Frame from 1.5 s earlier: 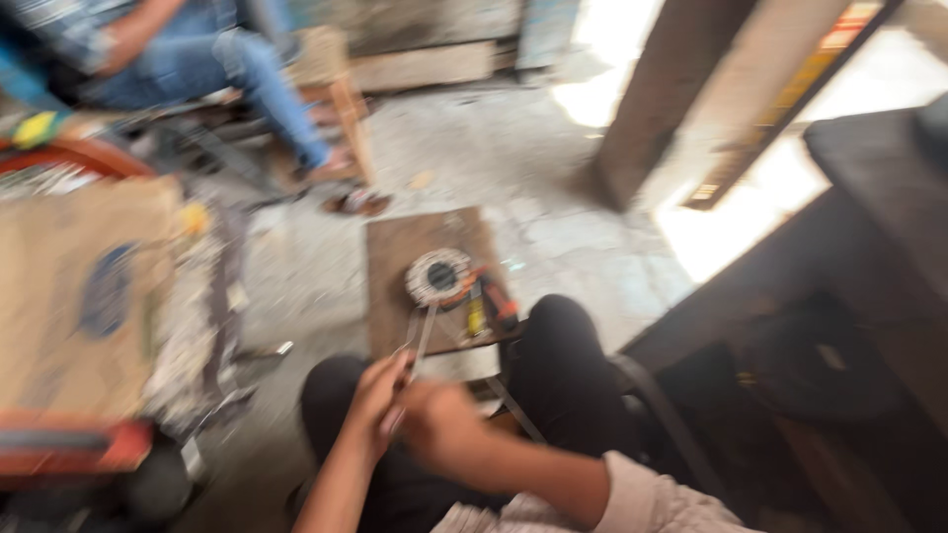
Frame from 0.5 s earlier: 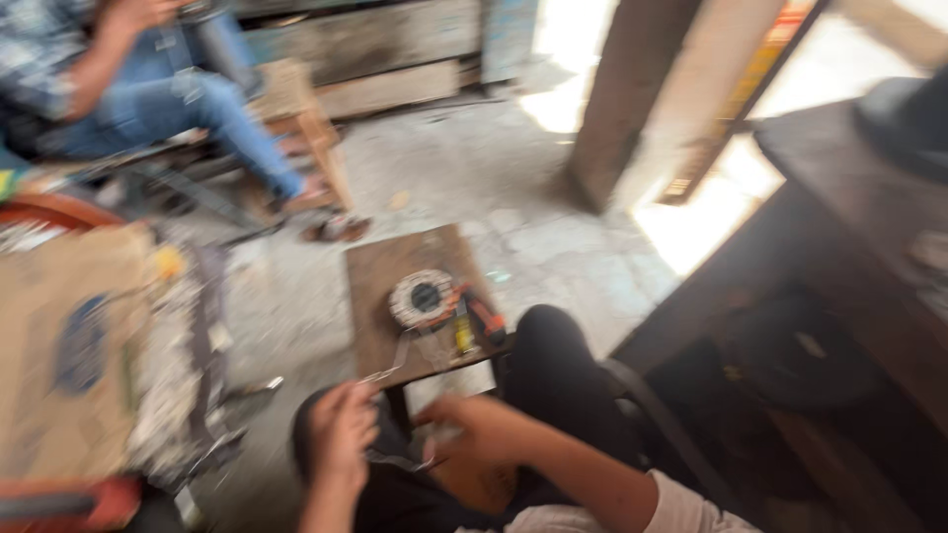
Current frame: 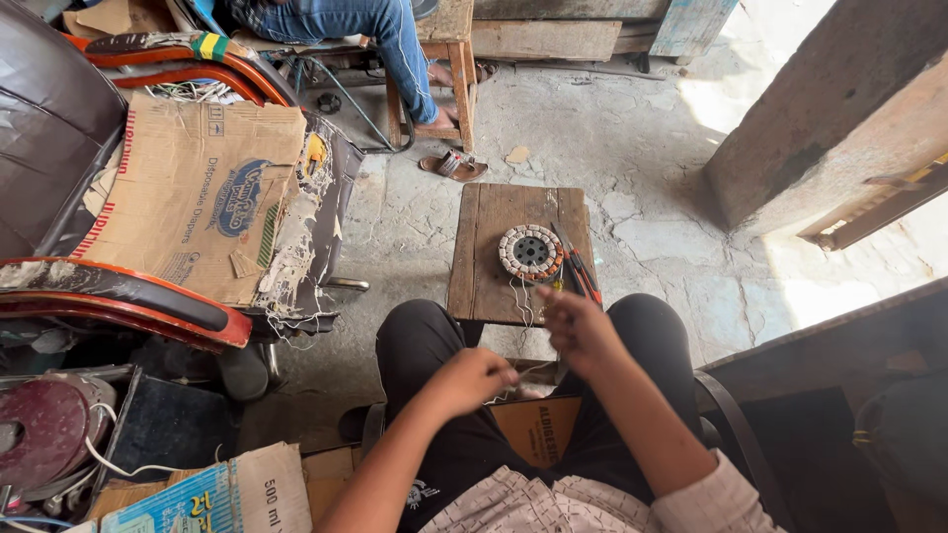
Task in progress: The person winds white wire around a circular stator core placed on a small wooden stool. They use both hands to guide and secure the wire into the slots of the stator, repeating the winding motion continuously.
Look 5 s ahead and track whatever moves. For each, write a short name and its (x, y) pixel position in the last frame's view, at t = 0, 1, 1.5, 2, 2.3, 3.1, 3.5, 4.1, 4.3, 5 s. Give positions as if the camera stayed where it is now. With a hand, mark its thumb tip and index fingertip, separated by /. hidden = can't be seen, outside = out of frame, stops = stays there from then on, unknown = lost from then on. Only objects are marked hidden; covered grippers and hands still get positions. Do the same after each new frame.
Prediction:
white binding string: (523, 308) (471, 294) (459, 301) (462, 301) (483, 309) (510, 293) (526, 294) (527, 291) (527, 292) (514, 284)
left hand: (516, 378)/(508, 379) (436, 306)/(432, 330) (436, 303)/(435, 325) (438, 308)/(433, 332) (467, 322)/(457, 318) (508, 291)/(503, 288) (506, 290)/(500, 268) (507, 287)/(502, 284) stops
right hand: (557, 292)/(544, 290) (510, 288)/(530, 294) (615, 275)/(612, 271) (577, 347)/(590, 343) (539, 285)/(534, 277) (544, 267)/(544, 259) (551, 268)/(559, 265) (543, 276)/(548, 271) (539, 275)/(540, 266) (521, 284)/(522, 280)

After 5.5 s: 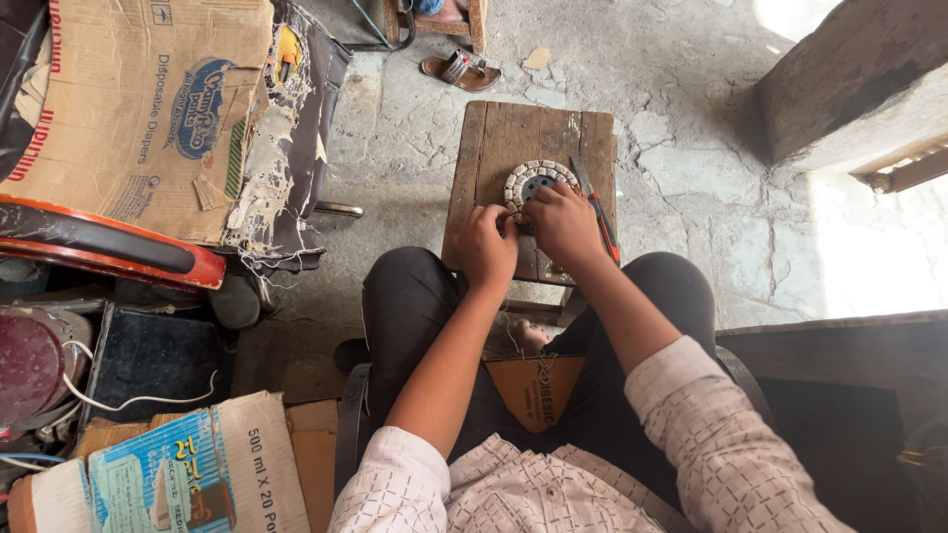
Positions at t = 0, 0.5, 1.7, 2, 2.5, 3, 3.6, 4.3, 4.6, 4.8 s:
white binding string: (514, 219) (519, 226) (524, 239) (537, 226) (548, 226) (564, 242) (591, 267) (696, 292) (698, 280) (703, 280)
left hand: (511, 220)/(506, 217) (513, 221)/(509, 215) (508, 218)/(507, 218) (512, 218)/(508, 217) (514, 217)/(512, 215) (521, 218)/(517, 217) (530, 224)/(527, 220) stops
right hand: (530, 215)/(530, 213) (532, 207)/(536, 203) (576, 221)/(578, 212) (577, 236)/(583, 229) (622, 188)/(613, 192) (610, 239)/(599, 228) (662, 319)/(634, 294) outside/(888, 484) outside outside/(895, 525)

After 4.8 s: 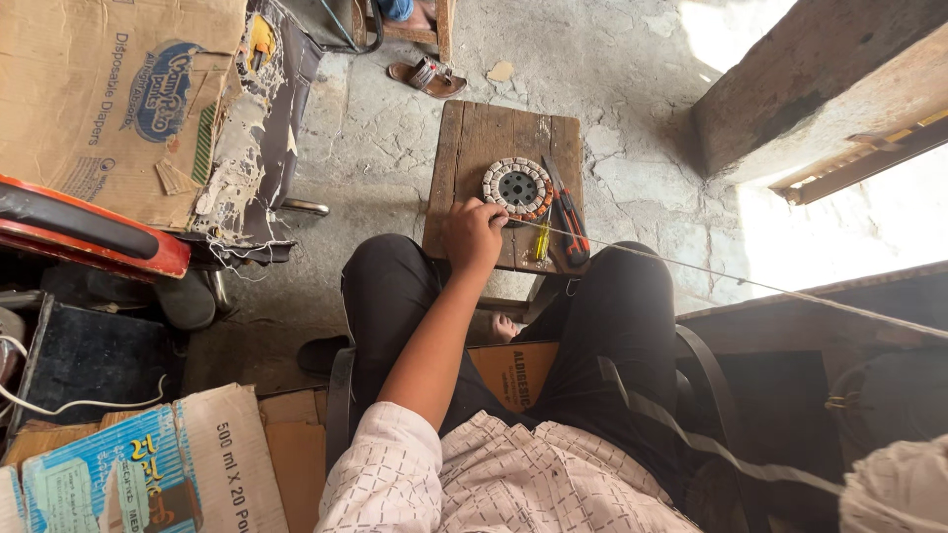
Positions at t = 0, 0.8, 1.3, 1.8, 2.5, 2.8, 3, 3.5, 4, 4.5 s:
white binding string: (667, 262) (509, 251) (502, 257) (502, 259) (501, 289) (502, 262) (501, 263) (498, 258) (498, 259) (496, 251)
left hand: (505, 218)/(502, 215) (493, 212)/(487, 212) (499, 230)/(488, 227) (493, 227)/(486, 226) (495, 217)/(492, 218) (492, 217)/(485, 217) (498, 222)/(492, 210) (494, 220)/(490, 221) (493, 217)/(488, 218) (496, 213)/(492, 208)
right hand: (890, 460)/(840, 434) (534, 221)/(536, 214) (512, 218)/(508, 214) (504, 227)/(508, 222) (512, 213)/(512, 206) (514, 210)/(515, 204) (511, 214)/(510, 206) (513, 210)/(509, 206) (505, 217)/(504, 211) (505, 219)/(500, 193)

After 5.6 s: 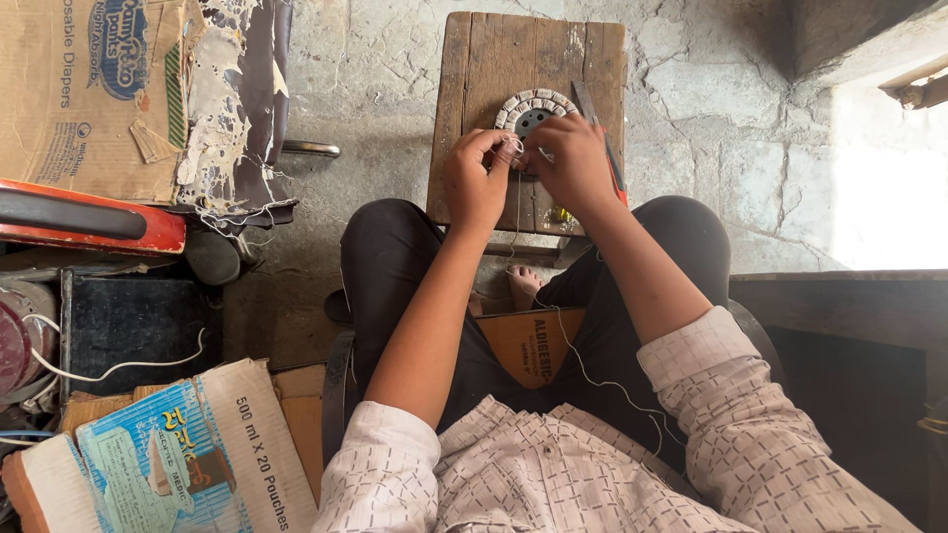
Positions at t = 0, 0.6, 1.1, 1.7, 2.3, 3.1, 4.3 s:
white binding string: (517, 192) (518, 186) (495, 160) (520, 198) (520, 195) (518, 211) (481, 145)
left hand: (517, 145)/(510, 135) (511, 147)/(511, 139) (425, 133)/(428, 123) (537, 152)/(517, 127) (497, 129)/(494, 136) (535, 182)/(522, 134) (355, 115)/(361, 123)
right hand: (531, 157)/(531, 151) (515, 173)/(515, 143) (538, 135)/(539, 125) (529, 143)/(531, 135) (528, 156)/(532, 153) (561, 122)/(563, 133) (536, 147)/(540, 139)

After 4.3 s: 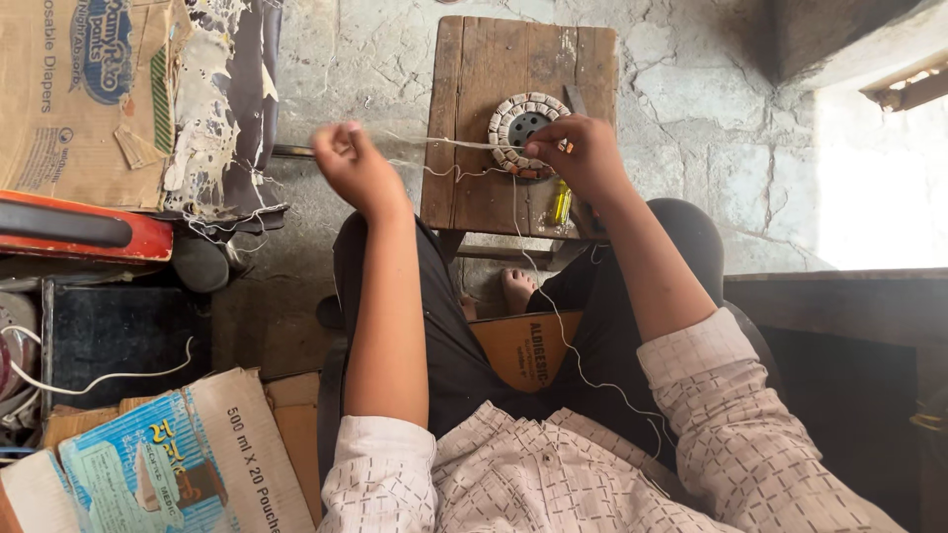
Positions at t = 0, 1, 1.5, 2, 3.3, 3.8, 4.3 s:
white binding string: (474, 148) (527, 198) (520, 194) (515, 192) (511, 161) (469, 167) (468, 174)
left hand: (346, 118)/(352, 127) (507, 141)/(500, 142) (513, 147)/(502, 138) (487, 129)/(472, 125) (505, 150)/(502, 141) (383, 118)/(362, 104) (384, 122)/(324, 118)

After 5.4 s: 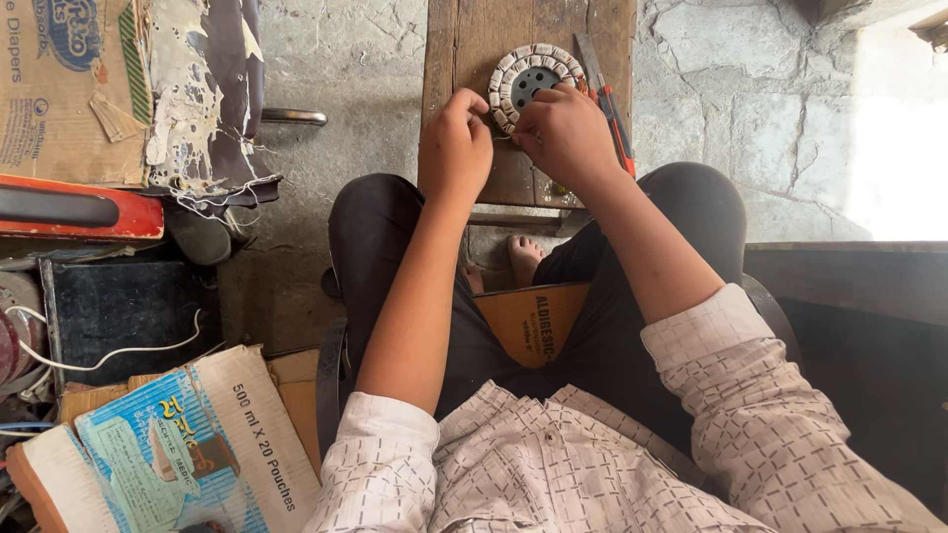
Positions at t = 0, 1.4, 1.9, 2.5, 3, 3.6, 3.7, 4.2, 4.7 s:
white binding string: (499, 136) (523, 118) (520, 122) (509, 108) (523, 106) (514, 114) (517, 101) (514, 104) (529, 125)
left hand: (475, 120)/(479, 110) (525, 131)/(518, 129) (536, 123)/(523, 118) (504, 88)/(501, 91) (534, 108)/(530, 112) (543, 119)/(528, 105) (530, 108)/(519, 104) (536, 106)/(521, 83) (504, 121)/(520, 110)
right hand: (519, 136)/(523, 131) (524, 112)/(541, 123) (533, 125)/(534, 132) (538, 115)/(534, 112) (525, 111)/(533, 74) (530, 104)/(537, 95) (526, 101)/(538, 83) (532, 111)/(536, 109) (552, 98)/(547, 108)

